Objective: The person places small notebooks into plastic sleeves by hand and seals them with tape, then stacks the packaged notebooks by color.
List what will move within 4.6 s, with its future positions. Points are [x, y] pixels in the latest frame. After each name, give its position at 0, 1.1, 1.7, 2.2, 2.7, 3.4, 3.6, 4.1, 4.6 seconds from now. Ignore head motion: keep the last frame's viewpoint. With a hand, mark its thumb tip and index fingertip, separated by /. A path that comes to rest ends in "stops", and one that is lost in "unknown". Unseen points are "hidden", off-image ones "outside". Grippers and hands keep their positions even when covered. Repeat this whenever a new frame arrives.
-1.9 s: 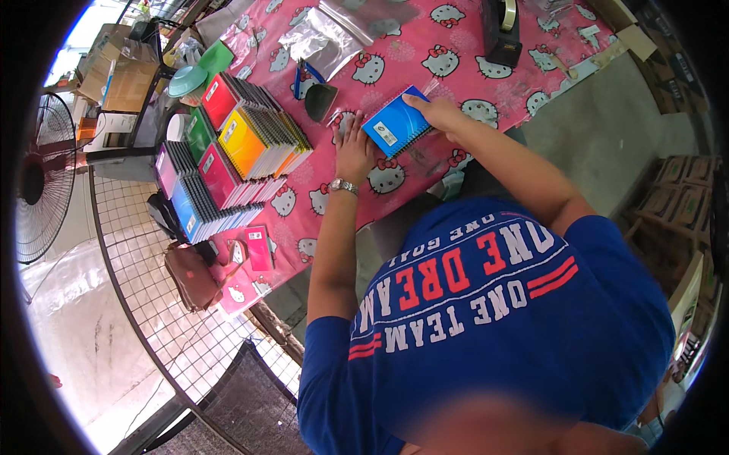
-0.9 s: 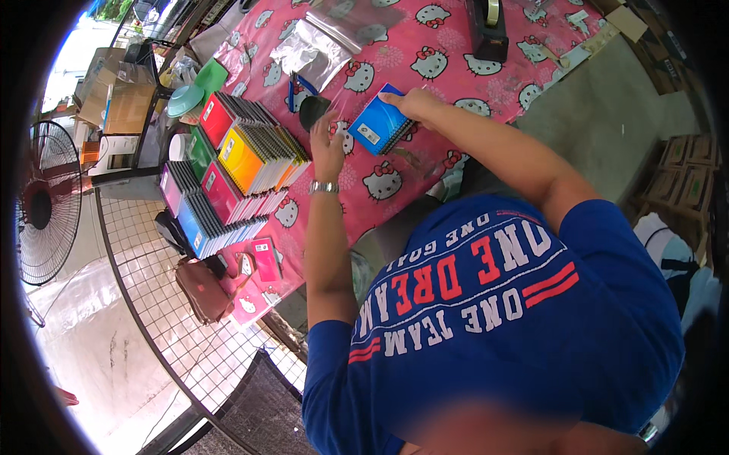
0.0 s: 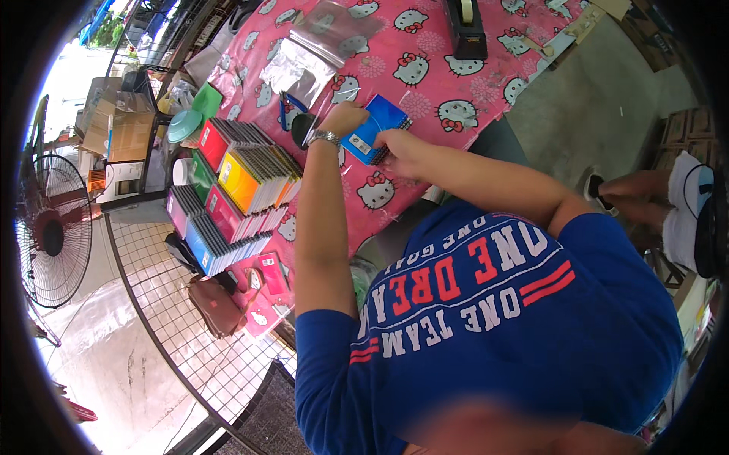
clear plastic wrapping sheet: [370, 125] [388, 155] [384, 133] [375, 120] [377, 123] [389, 115] [392, 113] [386, 119] [380, 126]
left hand: [361, 117]/[360, 116] [371, 187]/[371, 186] [416, 161]/[396, 138] [411, 159]/[396, 134] [371, 137]/[354, 120] [372, 136]/[368, 129] [371, 136]/[370, 134] [386, 146]/[373, 138] [386, 157]/[374, 132]
right hand: [373, 140]/[370, 138] [429, 144]/[425, 136] [389, 111]/[381, 104] [353, 104]/[347, 97] [382, 127]/[376, 123] [401, 165]/[391, 140] [394, 179]/[382, 142] [466, 37]/[470, 35] [465, 69]/[463, 68]

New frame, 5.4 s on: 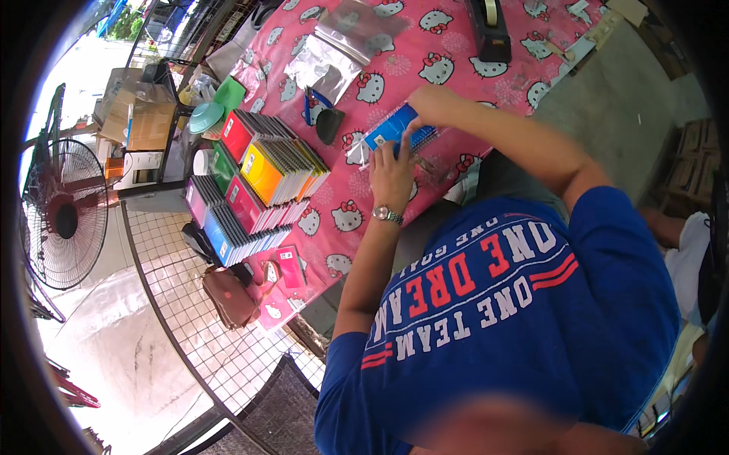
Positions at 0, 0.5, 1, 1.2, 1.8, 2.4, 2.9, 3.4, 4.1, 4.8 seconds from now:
bundle of spiral notebooks with blue top cover: [400, 131] [392, 129] [384, 163] [386, 162] [385, 160] [383, 166] [384, 162] [387, 172] [391, 157] [386, 164]
clear plastic wrapping sheet: [400, 131] [390, 137] [385, 165] [384, 162] [385, 160] [384, 166] [385, 160] [388, 171] [391, 157] [387, 163]
left hand: [410, 157]/[402, 139] [331, 133]/[362, 139] [347, 194]/[359, 168] [377, 190]/[369, 167] [425, 189]/[391, 161] [432, 190]/[406, 157] [404, 188]/[399, 168] [390, 184]/[380, 165] [378, 171]/[374, 163] [381, 169]/[376, 152]
right hand: [413, 129]/[424, 112] [407, 136]/[409, 155] [416, 173]/[402, 154] [414, 195]/[395, 169] [497, 30]/[500, 35] [424, 98]/[424, 97] [386, 140]/[385, 120] [398, 177]/[377, 156] [494, 24]/[501, 23] [388, 115]/[395, 113]

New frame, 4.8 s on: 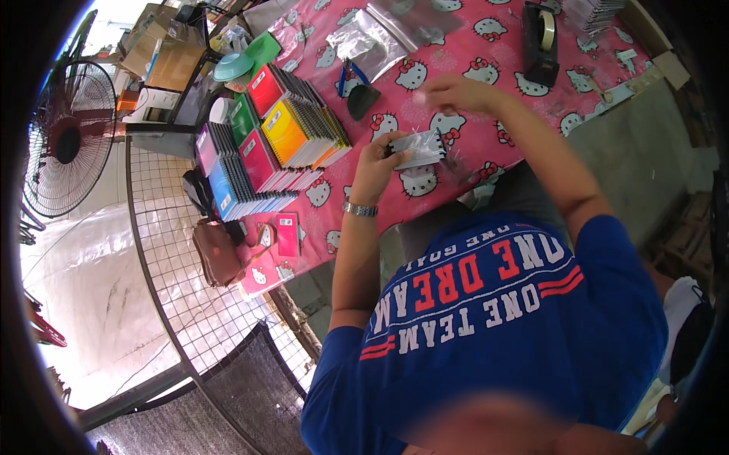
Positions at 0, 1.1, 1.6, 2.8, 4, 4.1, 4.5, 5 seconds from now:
bundle of spiral notebooks with blue top cover: [416, 150] [425, 181] [400, 180] [404, 177] [406, 185] stops
clear plastic wrapping sheet: [416, 150] hidden [400, 179] [401, 173] [401, 182] stops
left hand: [408, 154]/[407, 136] [443, 203]/[444, 200] [402, 197]/[394, 176] [413, 205]/[403, 186] [430, 210]/[424, 180] [430, 208]/[423, 180] [418, 206]/[419, 182] [408, 205]/[383, 163]
right hand: [429, 104]/[435, 103] [411, 183]/[394, 163] [421, 199]/[404, 148] [435, 184]/[419, 160] [404, 184]/[411, 169] [405, 184]/[410, 165] [389, 160]/[379, 163] [414, 188]/[402, 170]

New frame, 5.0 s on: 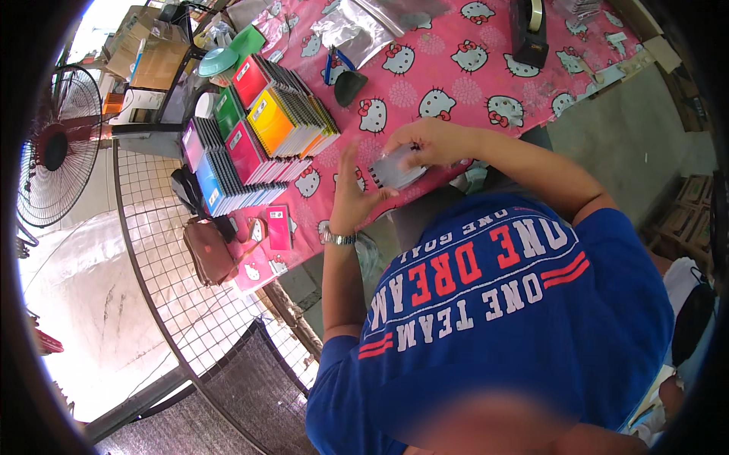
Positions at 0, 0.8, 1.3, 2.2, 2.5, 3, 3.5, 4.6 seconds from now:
bundle of spiral notebooks with blue top cover: [398, 168] [395, 165] [398, 163] [398, 161] [395, 136] outside hidden hidden
clear plastic wrapping sheet: [398, 168] [395, 165] [398, 163] [398, 161] [395, 136] outside hidden hidden
left hand: [400, 191]/[373, 149] [383, 172]/[381, 164] [382, 169]/[381, 156] [369, 169]/[363, 153] [360, 180]/[332, 183] [362, 182]/[335, 189] [367, 173]/[342, 179] [376, 173]/[349, 173]
right hand: [405, 172]/[392, 155] [408, 130]/[407, 124] [540, 41]/[537, 43] [405, 159]/[400, 135] [415, 150]/[401, 104] unknown

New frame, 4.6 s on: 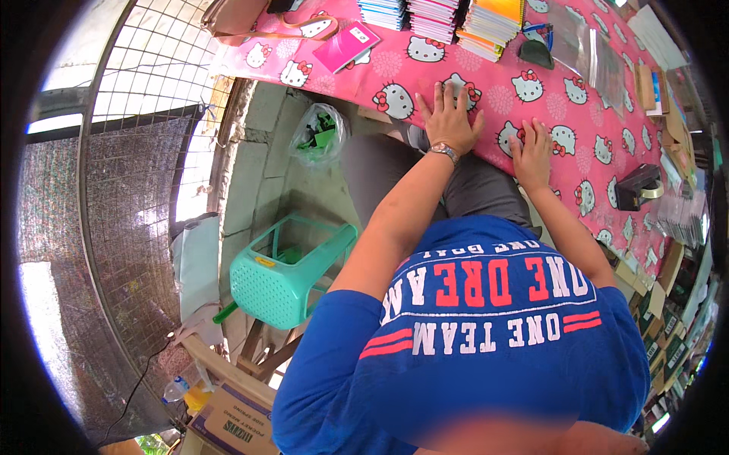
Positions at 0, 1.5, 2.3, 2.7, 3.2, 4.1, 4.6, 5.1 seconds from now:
purple spiral notebook: hidden hidden outside outside outside outside [501, 37] [494, 42]
green spiral notebook: outside outside outside outside outside outside [456, 25] [444, 38]
left hand: [482, 113]/[463, 87] [465, 114]/[455, 95] outside outside outside outside [433, 25]/[434, 18] [403, 33]/[425, 29]
right hand: [514, 139]/[527, 122] [488, 164]/[495, 134] outside outside outside outside outside outside

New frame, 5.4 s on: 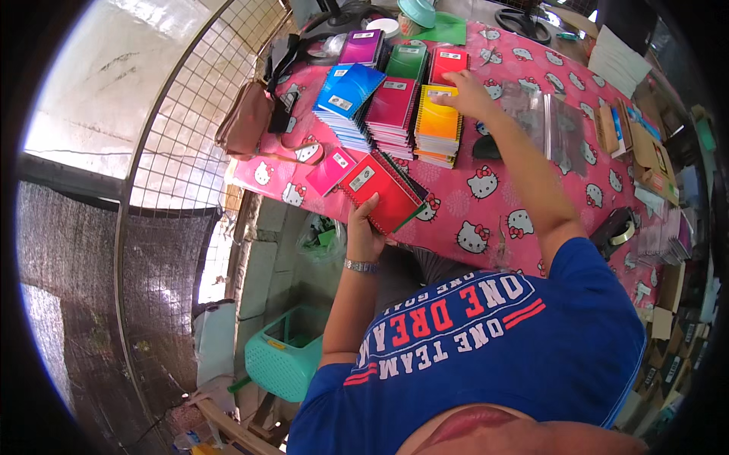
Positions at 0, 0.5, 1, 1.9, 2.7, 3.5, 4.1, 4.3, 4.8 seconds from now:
green spiral notebook: [412, 210] [418, 234] [403, 236] [369, 247] hidden hidden hidden hidden hidden
red spiral notebook: [382, 193] [394, 213] hidden hidden hidden hidden hidden hidden hidden
yellow spiral notebook: [439, 111] [398, 145] [379, 211] [351, 218] hidden [380, 189] [421, 201] [421, 190] hidden
pink spiral notebook: [391, 102] [391, 102] [386, 117] [335, 237] [341, 230] hidden hidden hidden hidden
pink spiral notebook: [331, 172] [331, 172] [331, 172] [321, 180] [330, 213] [370, 214] [400, 210] [393, 201] [431, 207]
blue spiral notebook: [351, 91] [351, 91] [351, 91] [351, 91] [351, 91] [354, 95] [382, 245] [382, 238] [413, 218]
left hand: [371, 193]/[372, 182] [355, 196]/[387, 185] [371, 210]/[376, 203] [328, 234]/[335, 225] [338, 222]/[333, 216] [350, 206]/[359, 197] [339, 230]/[380, 205] [345, 228]/[386, 201] [369, 200]/[404, 195]
right hand: [433, 100]/[442, 78] [409, 187]/[396, 185] [391, 143]/[381, 135] [321, 167]/[309, 157] [318, 202]/[316, 195] [365, 116]/[353, 103] [386, 274]/[374, 227] [386, 248]/[384, 197] [413, 210]/[426, 180]

